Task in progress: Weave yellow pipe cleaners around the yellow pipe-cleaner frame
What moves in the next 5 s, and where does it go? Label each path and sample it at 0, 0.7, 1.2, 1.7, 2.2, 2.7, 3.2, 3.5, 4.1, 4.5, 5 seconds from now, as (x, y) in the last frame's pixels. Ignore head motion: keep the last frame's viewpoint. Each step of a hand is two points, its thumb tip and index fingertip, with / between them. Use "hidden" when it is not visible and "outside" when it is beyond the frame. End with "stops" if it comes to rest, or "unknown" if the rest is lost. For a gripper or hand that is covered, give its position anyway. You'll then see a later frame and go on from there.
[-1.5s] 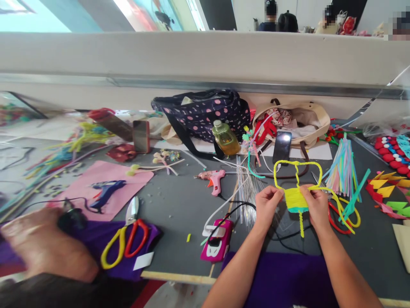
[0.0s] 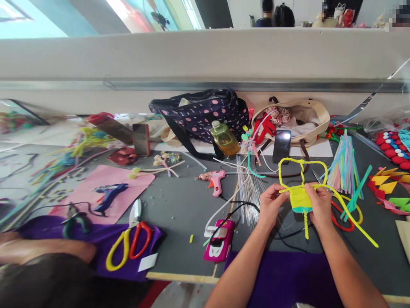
long yellow pipe cleaner: (340, 198) (339, 201) (339, 200) (339, 203) (337, 200) (339, 200) (337, 219) (335, 222) (340, 221) (341, 219) (344, 204)
right hand: (307, 185)/(307, 188) (302, 188)/(300, 191) (301, 190)/(301, 193) (301, 189)/(301, 191) (301, 189)/(300, 192) (300, 190)/(301, 194) (298, 194)/(298, 197) (297, 195)/(296, 198) (300, 193)/(300, 196) (301, 192)/(300, 195) (300, 190)/(296, 191)

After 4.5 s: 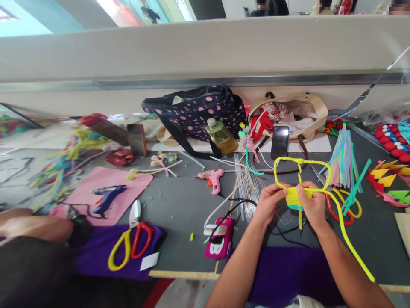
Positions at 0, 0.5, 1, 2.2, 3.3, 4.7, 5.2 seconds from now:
yellow pipe-cleaner frame with woven yellow and green panel: (298, 190) (298, 190) (297, 190) (297, 187) (295, 185) (290, 184) (288, 187)
long yellow pipe cleaner: (340, 214) (342, 199) (334, 190) (335, 195) (329, 183) (329, 212) (316, 220)
left hand: (289, 191)/(290, 188) (288, 190)/(290, 190) (290, 192)/(290, 190) (291, 192)/(292, 186) (286, 186)/(288, 180) (289, 189)/(286, 188) (286, 188)/(283, 187)
right hand: (299, 188)/(298, 191) (298, 186)/(295, 187) (304, 182)/(297, 181) (306, 181)/(303, 181) (311, 176)/(313, 170) (295, 189)/(295, 193) (289, 193)/(288, 196)

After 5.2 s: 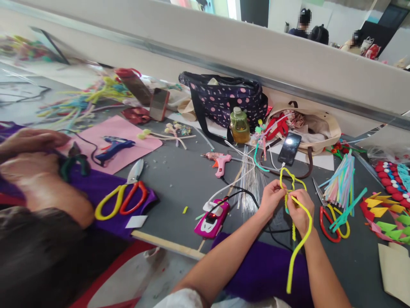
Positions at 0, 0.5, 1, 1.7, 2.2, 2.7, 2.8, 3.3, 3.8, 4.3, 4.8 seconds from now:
long yellow pipe cleaner: (310, 228) (309, 226) (313, 225) (313, 225) (309, 224) (309, 224) (309, 224) (305, 222) (303, 222) (300, 221) (301, 217)
left hand: (288, 191)/(285, 190) (293, 193)/(292, 187) (294, 195)/(292, 189) (296, 196)/(298, 191) (295, 196)/(296, 193) (290, 191)/(291, 192) (289, 191)/(290, 192) (285, 191)/(287, 193) (289, 192)/(286, 194) (287, 191)/(285, 196) (287, 186)/(279, 196)
right hand: (290, 196)/(289, 199) (295, 194)/(291, 192) (297, 193)/(293, 191) (298, 192)/(294, 193) (297, 193)/(293, 193) (296, 193)/(292, 193) (296, 192)/(292, 194) (296, 192)/(293, 195) (294, 192)/(291, 195) stops

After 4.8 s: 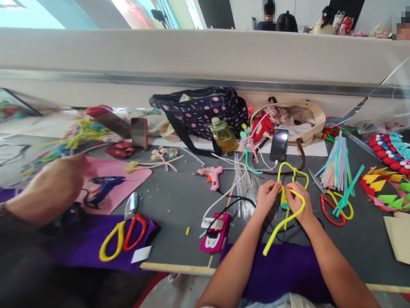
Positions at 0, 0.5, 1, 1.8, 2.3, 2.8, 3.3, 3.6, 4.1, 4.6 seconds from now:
long yellow pipe cleaner: (301, 210) (306, 209) (310, 209) (312, 207) (309, 207) (300, 211) (301, 210) (302, 212) (305, 214) (303, 215)
left hand: (281, 182)/(276, 194) (281, 183)/(277, 195) (283, 191)/(284, 193) (286, 189)/(284, 189) (285, 186)/(284, 189) (283, 187)/(282, 187) (283, 188)/(285, 188) (281, 190)/(285, 189) (285, 190)/(285, 187) (287, 191)/(286, 187)

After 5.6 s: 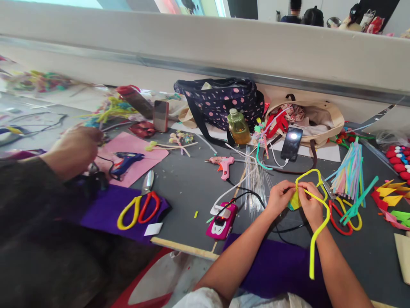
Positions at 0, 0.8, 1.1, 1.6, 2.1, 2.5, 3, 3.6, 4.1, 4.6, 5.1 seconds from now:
long yellow pipe cleaner: (327, 220) (326, 222) (322, 221) (317, 218) (314, 217) (316, 221) (315, 220) (317, 215) (303, 215) (327, 217) (332, 218)

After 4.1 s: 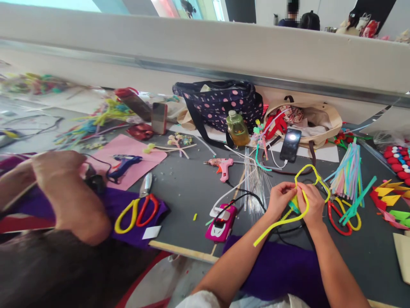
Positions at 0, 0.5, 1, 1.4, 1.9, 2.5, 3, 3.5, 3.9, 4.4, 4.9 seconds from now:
yellow pipe-cleaner frame with woven yellow and green panel: (299, 194) (300, 194) (301, 196) (302, 196) (302, 197) (300, 196) (303, 186) (309, 179) stops
long yellow pipe cleaner: (302, 216) (327, 217) (332, 218) (327, 206) (322, 205) (328, 190) (333, 206) (332, 196) (333, 198) stops
left hand: (298, 190)/(296, 188) (297, 192)/(297, 190) (299, 193)/(298, 191) (298, 193)/(298, 192) (298, 194)/(298, 192) (295, 193)/(293, 187) (294, 187)/(289, 183) (303, 175)/(301, 179) (301, 174)/(303, 178) (298, 173)/(296, 177) (295, 172)/(296, 177)
right hand: (300, 190)/(296, 184) (300, 187)/(298, 187) (299, 188)/(299, 188) (300, 188)/(300, 188) (298, 188)/(298, 189) (309, 186)/(308, 186) (315, 183)/(315, 184) (319, 176)/(320, 179) stops

